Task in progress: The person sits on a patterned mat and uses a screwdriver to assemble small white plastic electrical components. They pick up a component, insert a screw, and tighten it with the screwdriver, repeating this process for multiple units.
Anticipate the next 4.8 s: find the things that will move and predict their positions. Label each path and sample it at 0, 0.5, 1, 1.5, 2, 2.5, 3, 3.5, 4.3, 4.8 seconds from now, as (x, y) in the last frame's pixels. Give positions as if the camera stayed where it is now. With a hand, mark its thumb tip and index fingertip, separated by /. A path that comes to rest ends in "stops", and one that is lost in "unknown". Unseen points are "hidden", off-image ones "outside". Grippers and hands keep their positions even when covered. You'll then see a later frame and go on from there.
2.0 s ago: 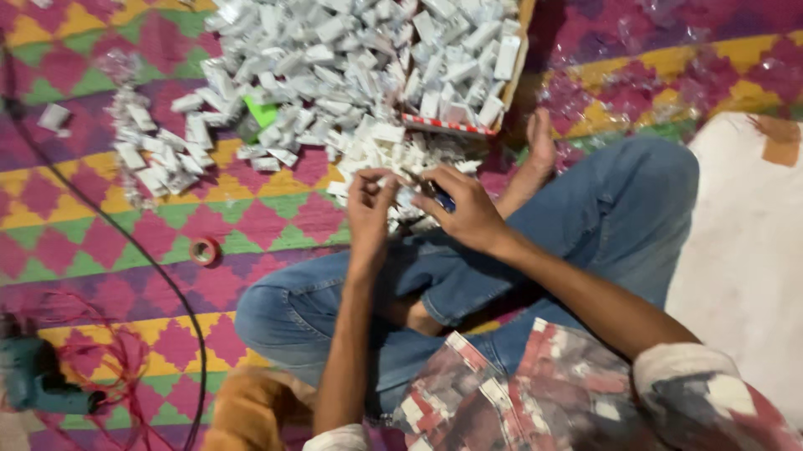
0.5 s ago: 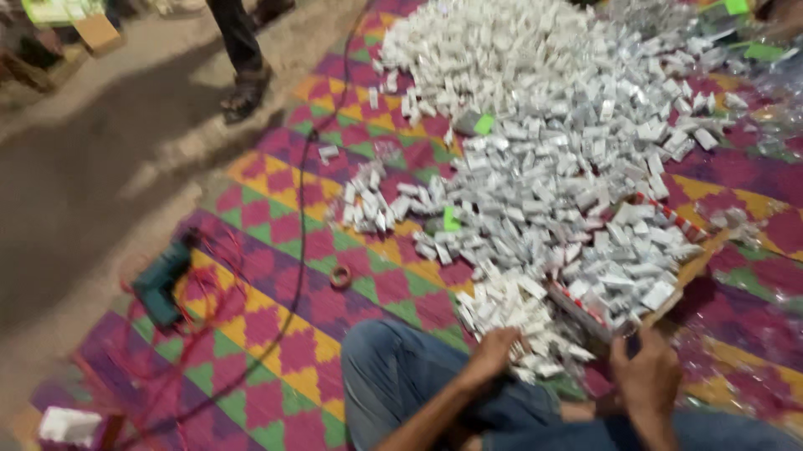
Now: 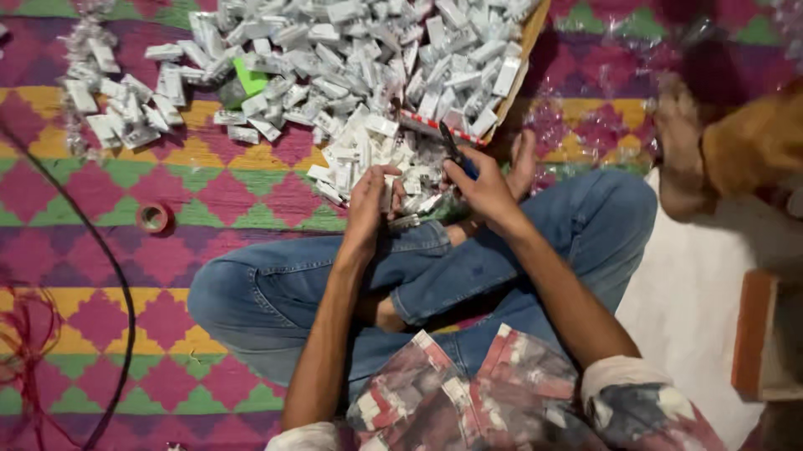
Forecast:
blue-handled scissors: (458, 155) (466, 159) (435, 184) (491, 145) (532, 146) (542, 143) (456, 178) (427, 193) (429, 191) (430, 187)
white plastic switch: (388, 193) (385, 193) (398, 195) (393, 194) (384, 183) (385, 187) (389, 177) (397, 175) stops
left hand: (377, 169)/(399, 176) (407, 184)/(402, 186) (413, 184)/(409, 184) (414, 188)/(409, 170) (392, 176)/(395, 162) (377, 171)/(395, 153) (402, 187)/(393, 152) (408, 190)/(402, 156) (406, 192)/(393, 173) (399, 194)/(391, 176)
right hand: (445, 166)/(443, 163) (442, 166)/(452, 161) (424, 188)/(426, 179) (474, 144)/(472, 148) (549, 117)/(533, 113) (571, 119)/(549, 124) (431, 177)/(440, 160) (412, 195)/(413, 185) (416, 190)/(421, 186) (417, 187)/(423, 184)

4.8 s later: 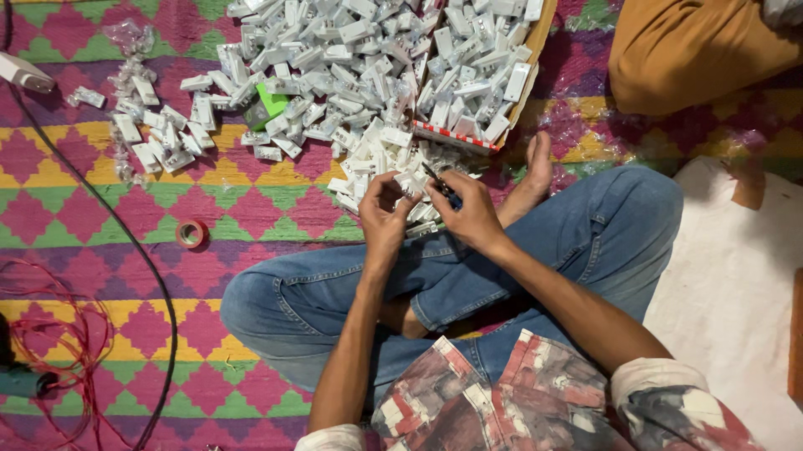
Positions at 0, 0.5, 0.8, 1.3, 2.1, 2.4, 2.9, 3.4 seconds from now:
blue-handled scissors: (443, 188) (441, 194) (454, 186) (454, 188) (452, 193) (449, 193) (434, 208) (447, 196)
white plastic switch: (409, 184) (408, 185) (416, 180) (425, 189) (412, 184) (413, 188) (404, 193) (388, 185)
left hand: (414, 196)/(405, 179) (414, 192)/(396, 172) (425, 193)/(404, 167) (431, 194)/(423, 167) (400, 180)/(420, 173) (411, 184)/(419, 178) (393, 179)/(406, 181) (389, 178)/(398, 178)
right hand: (430, 189)/(436, 185) (424, 204)/(425, 194) (433, 189)/(433, 187) (439, 190)/(446, 182) (427, 199)/(435, 179) (428, 200)/(434, 174) (443, 215)/(421, 193) (420, 208)/(426, 193)

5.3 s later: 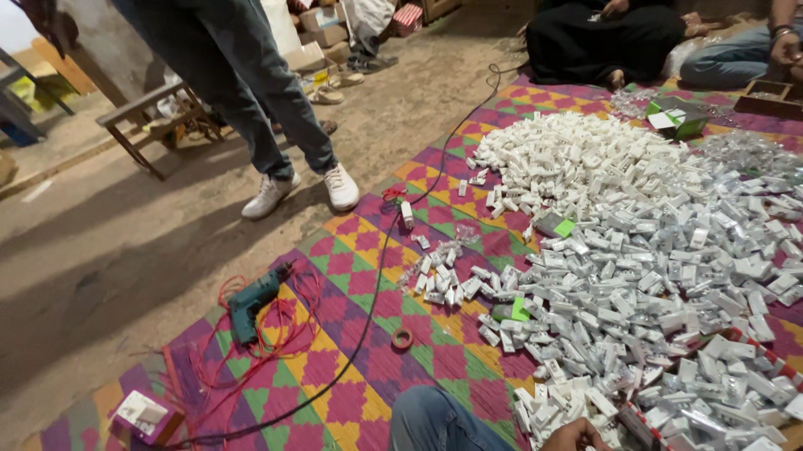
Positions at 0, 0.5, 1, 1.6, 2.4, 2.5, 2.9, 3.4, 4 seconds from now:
white plastic switch: hidden hidden (562, 444) (590, 421) hidden hidden hidden hidden hidden
left hand: (609, 439)/(604, 437) outside/(612, 438) (569, 431)/(561, 435) outside/(582, 408) (519, 343)/(515, 322) (503, 338)/(507, 317) (503, 328)/(509, 318) outside/(594, 438) outside

